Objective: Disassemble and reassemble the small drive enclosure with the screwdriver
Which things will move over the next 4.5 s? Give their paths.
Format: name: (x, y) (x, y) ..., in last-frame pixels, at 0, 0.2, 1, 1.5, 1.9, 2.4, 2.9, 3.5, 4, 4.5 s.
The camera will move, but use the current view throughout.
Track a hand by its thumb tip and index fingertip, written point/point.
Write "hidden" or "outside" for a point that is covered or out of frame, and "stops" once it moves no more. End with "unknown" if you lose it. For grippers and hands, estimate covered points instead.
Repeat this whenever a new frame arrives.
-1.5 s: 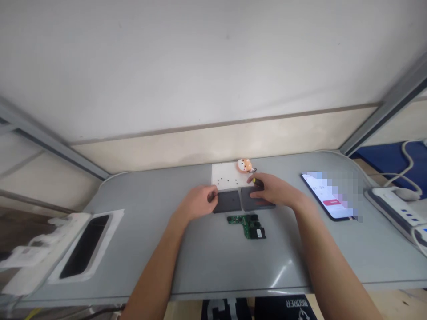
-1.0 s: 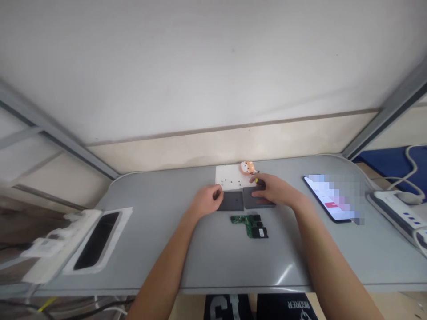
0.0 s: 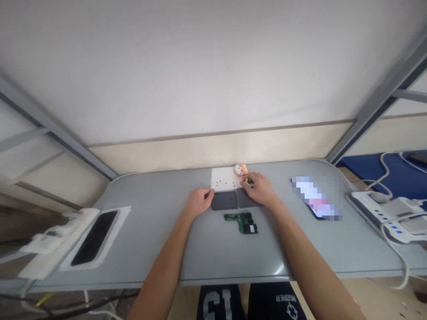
right hand: (243, 182)/(243, 181) (243, 183)/(244, 184) (245, 184)/(246, 187) stops

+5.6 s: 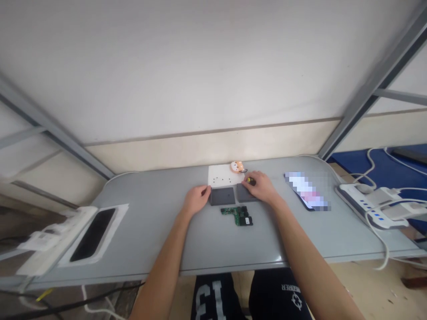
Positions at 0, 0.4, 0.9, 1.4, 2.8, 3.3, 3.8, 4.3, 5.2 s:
black and yellow screwdriver: (251, 180) (251, 181) (252, 181) (252, 182) (251, 180) (251, 185) (255, 223) (255, 228) (235, 197)
green circuit board: (240, 215) (240, 215) (240, 215) (240, 215) (240, 215) (240, 215) (239, 215) (239, 216) (224, 194)
right hand: (244, 182)/(245, 184) (243, 182)/(245, 185) (245, 181)/(247, 184) (244, 181)/(246, 185) (243, 181)/(245, 184) (244, 186)/(245, 185) (250, 220)/(244, 218) (246, 233)/(242, 220) (229, 201)/(227, 196)

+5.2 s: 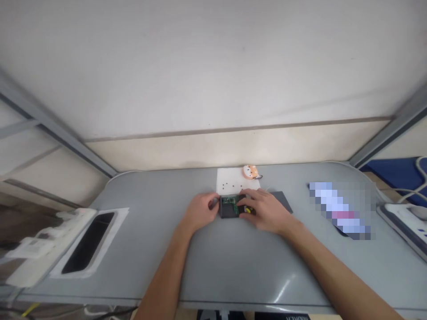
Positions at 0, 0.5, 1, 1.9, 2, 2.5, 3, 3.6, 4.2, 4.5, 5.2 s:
black and yellow screwdriver: (250, 210) (276, 194) (267, 188) (274, 189) (273, 190) (270, 191) (268, 192) (270, 189) (268, 189) (266, 190) (263, 191)
left hand: (218, 203)/(222, 202) (224, 202)/(229, 195) (242, 216)/(245, 198) (243, 217)/(246, 200) (242, 213)/(243, 199) (236, 202)/(238, 203) (236, 202)/(237, 204) (229, 196)/(239, 193) (228, 194)/(231, 196) (243, 219)/(246, 198) (243, 218)/(245, 201)
right hand: (243, 214)/(240, 208) (266, 190)/(258, 185) (265, 181)/(261, 187) (281, 176)/(271, 187) (281, 176)/(271, 188) (277, 177)/(268, 190) (270, 180)/(266, 188) (273, 180)/(273, 182) (267, 182)/(269, 184) (261, 186)/(263, 186) (258, 188)/(261, 189)

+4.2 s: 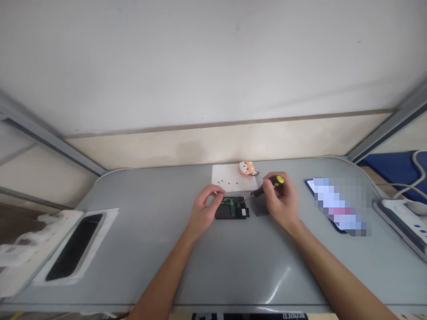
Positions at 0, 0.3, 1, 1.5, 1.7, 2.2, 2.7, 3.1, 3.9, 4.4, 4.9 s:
black and yellow screwdriver: (264, 188) (262, 189) (259, 190) (260, 190) (259, 188) (251, 183) (249, 185) (248, 186) (255, 182) (253, 186) (255, 187)
left hand: (222, 194)/(225, 196) (238, 218)/(241, 198) (238, 218)/(241, 200) (238, 218)/(241, 201) (237, 218)/(240, 201) (238, 218)/(240, 204) (238, 217)/(240, 205) stops
right hand: (263, 181)/(265, 183) (257, 185)/(259, 185) (253, 187)/(256, 188) (254, 187)/(257, 187) (251, 185)/(254, 186) (249, 185)/(247, 187) (255, 173)/(247, 179) (256, 177)/(247, 181) (266, 168)/(255, 174) (263, 170)/(256, 177) (261, 173)/(258, 182)

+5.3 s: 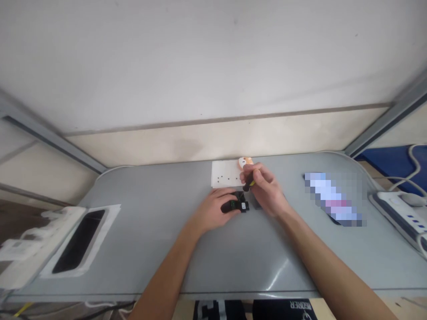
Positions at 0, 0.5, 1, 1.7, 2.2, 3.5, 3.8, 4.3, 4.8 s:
black and yellow screwdriver: (250, 181) (257, 180) (259, 180) (249, 179) (253, 181) (258, 179) (251, 180) (262, 176) (255, 175)

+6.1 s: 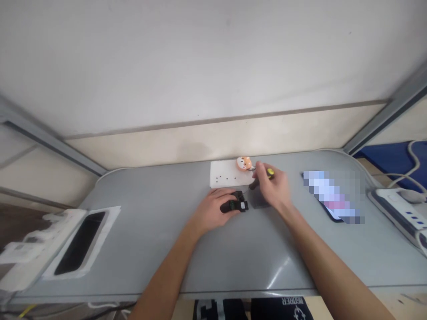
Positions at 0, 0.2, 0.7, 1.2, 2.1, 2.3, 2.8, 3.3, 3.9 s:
black and yellow screwdriver: (260, 180) (262, 171) (256, 176) (255, 179) (243, 175) (242, 177) (238, 179) (229, 178) (228, 175)
left hand: (238, 211)/(239, 202) (239, 212)/(241, 202) (221, 190)/(223, 187) (222, 190)/(223, 189) (226, 194)/(228, 186) (212, 191)/(220, 186) (214, 195)/(224, 195) (217, 197)/(225, 198) (217, 198)/(224, 198)
right hand: (259, 163)/(255, 177) (270, 158)/(260, 170) (262, 162)/(254, 174) (260, 164)/(252, 177) (248, 174)/(248, 170) (243, 175)/(244, 171) (239, 178)/(240, 174) (226, 179)/(233, 176) (223, 172)/(235, 171)

